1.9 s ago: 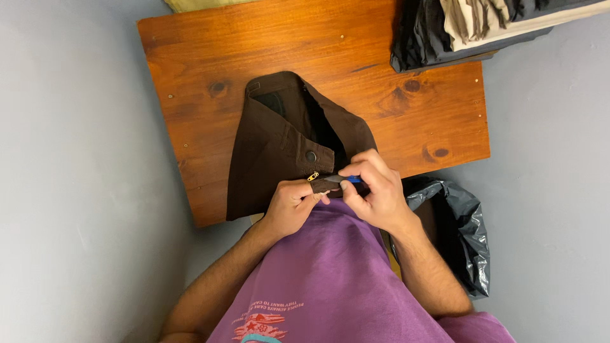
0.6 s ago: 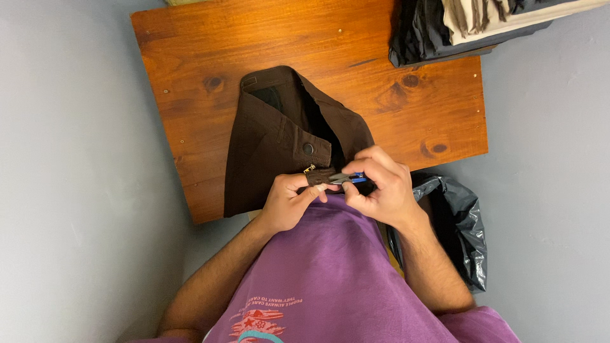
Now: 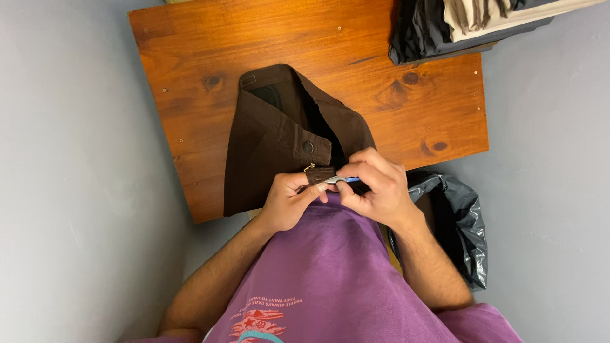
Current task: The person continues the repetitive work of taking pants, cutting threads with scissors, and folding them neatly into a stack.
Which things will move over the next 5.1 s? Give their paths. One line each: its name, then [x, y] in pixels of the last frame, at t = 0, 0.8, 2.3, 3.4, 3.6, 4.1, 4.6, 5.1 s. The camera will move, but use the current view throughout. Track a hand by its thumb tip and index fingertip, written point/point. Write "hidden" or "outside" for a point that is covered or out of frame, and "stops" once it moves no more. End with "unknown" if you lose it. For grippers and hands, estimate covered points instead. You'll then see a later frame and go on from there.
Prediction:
dark brown pants: [288, 137] [288, 137] [290, 137] [301, 135] stops
blue-handled thread snips: [343, 179] [337, 178] [358, 162] [344, 170] [353, 167] [346, 173] [351, 163] hidden
left hand: [330, 187]/[331, 201] [327, 187]/[328, 201] [331, 192]/[330, 205] [308, 152]/[308, 169] [309, 157]/[311, 171] [309, 165]/[312, 166] [313, 168]/[312, 160] [309, 168]/[307, 161]
right hand: [338, 182]/[340, 179] [333, 181]/[334, 177] [326, 175]/[337, 145] [313, 173]/[325, 161] [329, 159]/[328, 159] [317, 173]/[314, 168] [328, 164]/[322, 169] [330, 172]/[317, 175]

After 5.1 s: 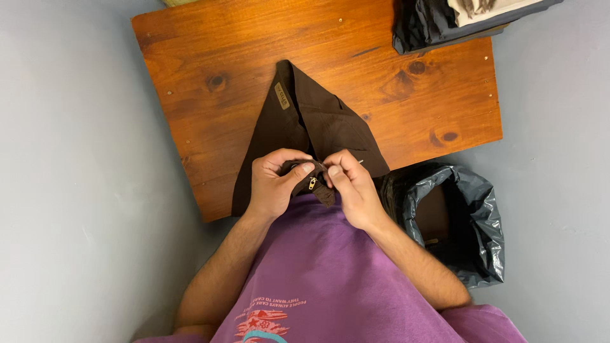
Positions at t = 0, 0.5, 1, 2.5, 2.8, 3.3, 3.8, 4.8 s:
left hand: [312, 168]/[310, 160] [312, 169]/[309, 162] [313, 169]/[309, 163] [318, 181]/[317, 189] [319, 182]/[318, 189] [312, 175]/[318, 189] stops
right hand: [333, 171]/[321, 174] [330, 173]/[321, 179] [330, 170]/[322, 179] [335, 184]/[337, 184] [335, 184]/[338, 184] [334, 182]/[342, 180] [332, 180]/[339, 176] [329, 182]/[336, 177]

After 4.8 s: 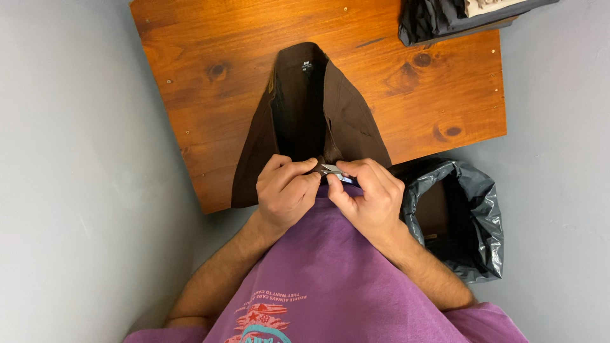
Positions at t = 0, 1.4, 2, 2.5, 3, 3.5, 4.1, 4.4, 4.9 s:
blue-handled thread snips: [340, 175] [354, 151] [356, 171] [342, 180] [323, 174] [348, 175] [343, 167] [344, 167] [387, 145]
left hand: [312, 168]/[321, 184] [313, 166]/[317, 158] [306, 157]/[304, 156] [306, 157]/[303, 156] [308, 158]/[305, 158] [302, 157]/[299, 158] [316, 165]/[314, 153] [315, 167]/[313, 152] [311, 169]/[309, 156]
right hand: [331, 176]/[339, 172] [329, 154]/[327, 154] [328, 157]/[333, 155] [328, 168]/[322, 162] [320, 167]/[320, 163] [336, 174]/[341, 165] [337, 170]/[338, 160] [336, 170]/[337, 164] [361, 149]/[367, 135]

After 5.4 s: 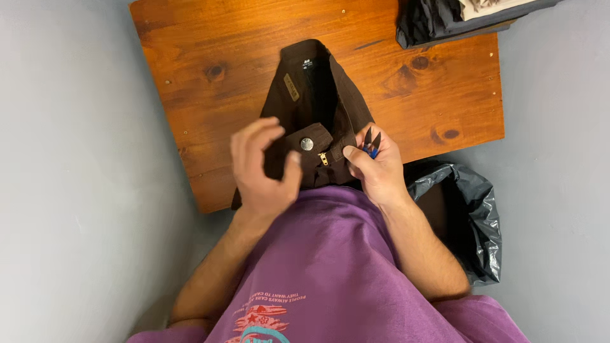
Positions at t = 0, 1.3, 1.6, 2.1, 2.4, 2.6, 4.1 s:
dark brown pants: [309, 128] [314, 120] [317, 124] [318, 121] [314, 125] [316, 122] [331, 116]
blue-handled thread snips: [371, 147] [360, 94] [333, 98] [337, 112] [327, 75] [316, 65] [346, 86]
left hand: [298, 159]/[286, 131] [306, 143]/[308, 140] [295, 143]/[299, 142] [287, 152]/[285, 162] [286, 96]/[280, 87] [302, 82]/[296, 63] [313, 110]/[315, 98]
right hand: [343, 154]/[352, 152] [336, 101]/[342, 101] [316, 96]/[314, 84] [323, 111]/[320, 105] [316, 81]/[312, 67] [303, 76]/[299, 53] [323, 108]/[324, 97]

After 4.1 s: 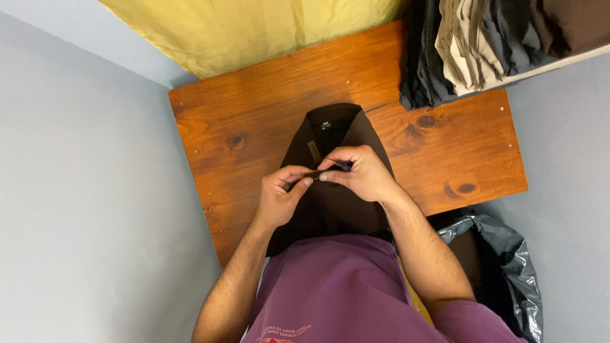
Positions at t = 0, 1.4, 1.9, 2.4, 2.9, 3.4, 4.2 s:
dark brown pants: [330, 191] [331, 202] [337, 199] [337, 199] [333, 194] [340, 215] [363, 313]
blue-handled thread snips: [342, 165] [356, 189] [363, 188] [363, 190] [365, 174] [407, 161] outside
left hand: [314, 185]/[315, 174] [321, 207]/[322, 194] [345, 228]/[345, 196] [332, 216]/[337, 202] [339, 221]/[338, 205] [294, 233]/[282, 220] outside
right hand: [321, 184]/[321, 175] [325, 210]/[332, 202] [334, 206]/[340, 202] [331, 208]/[340, 203] [334, 195]/[343, 187] [394, 179]/[395, 175] outside/[483, 340]

